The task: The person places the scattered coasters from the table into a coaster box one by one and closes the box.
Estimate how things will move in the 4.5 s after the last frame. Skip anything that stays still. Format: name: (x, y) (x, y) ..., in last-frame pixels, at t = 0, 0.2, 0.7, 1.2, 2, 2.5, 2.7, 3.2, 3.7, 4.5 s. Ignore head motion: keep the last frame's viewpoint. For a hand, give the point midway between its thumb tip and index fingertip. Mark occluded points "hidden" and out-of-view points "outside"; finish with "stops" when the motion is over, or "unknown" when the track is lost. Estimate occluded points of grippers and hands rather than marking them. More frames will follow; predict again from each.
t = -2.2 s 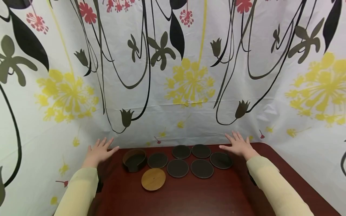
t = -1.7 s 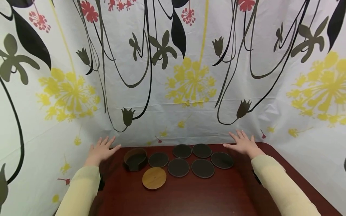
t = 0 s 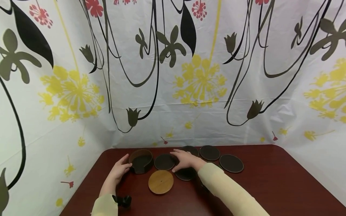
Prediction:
dark round coaster: (164, 162) (164, 162) (164, 162) (163, 162) (168, 152) (172, 144) (173, 143) (168, 144) (160, 148) (149, 153)
right hand: (174, 162) (171, 162) (168, 162) (167, 163) (171, 153) (176, 146) (176, 145) (171, 145) (163, 149) (152, 154)

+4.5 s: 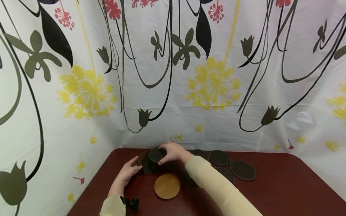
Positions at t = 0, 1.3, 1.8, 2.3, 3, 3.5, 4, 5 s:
dark round coaster: (158, 155) (148, 160) (149, 162) (152, 164) stops
dark round coaster: (191, 178) (191, 178) (191, 178) (191, 178) (191, 178) (191, 178) (199, 181) (199, 160)
right hand: (161, 156) (152, 161) (153, 162) (176, 165) (196, 178) (197, 181) (197, 181) (197, 161)

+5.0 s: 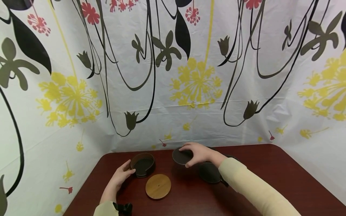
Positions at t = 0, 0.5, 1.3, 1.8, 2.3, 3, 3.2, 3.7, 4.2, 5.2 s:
dark round coaster: (183, 156) (178, 154) (164, 153) (155, 155) (148, 159) (144, 161) (143, 162) stops
right hand: (185, 158) (180, 156) (166, 155) (159, 157) (152, 161) (148, 163) (146, 164) (144, 166) (147, 164) (203, 167)

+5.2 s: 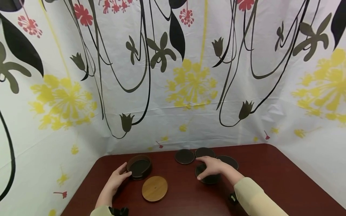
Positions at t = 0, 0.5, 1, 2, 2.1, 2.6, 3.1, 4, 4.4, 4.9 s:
dark round coaster: (207, 173) (207, 173) (207, 173) (207, 170) (207, 168) (207, 155) (204, 154) (179, 149) (166, 149) (152, 153)
right hand: (200, 168) (206, 173) (207, 176) (210, 173) (209, 170) (209, 157) (206, 156) (181, 152) (169, 152) (155, 156)

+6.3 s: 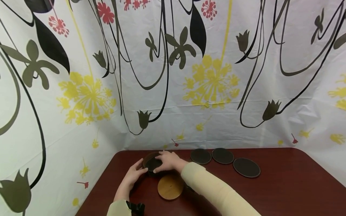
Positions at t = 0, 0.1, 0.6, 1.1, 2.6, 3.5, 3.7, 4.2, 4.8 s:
dark round coaster: (201, 156) (201, 156) (201, 156) hidden (200, 156) (195, 141) (194, 141) (188, 143) (172, 151)
right hand: (158, 165) (157, 165) (159, 161) (183, 152) (200, 157) (196, 144) (196, 142) (189, 145) (174, 153)

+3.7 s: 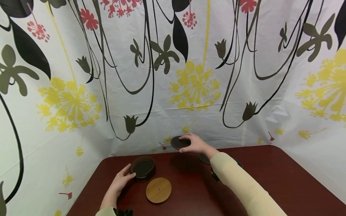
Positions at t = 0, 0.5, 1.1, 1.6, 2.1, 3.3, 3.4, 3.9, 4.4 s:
dark round coaster: (181, 143) (175, 145) (160, 154) (151, 161) (146, 165) (141, 166) stops
right hand: (182, 144) (176, 147) (162, 156) (154, 163) (149, 168) (144, 169) (145, 168) (176, 160) (211, 158)

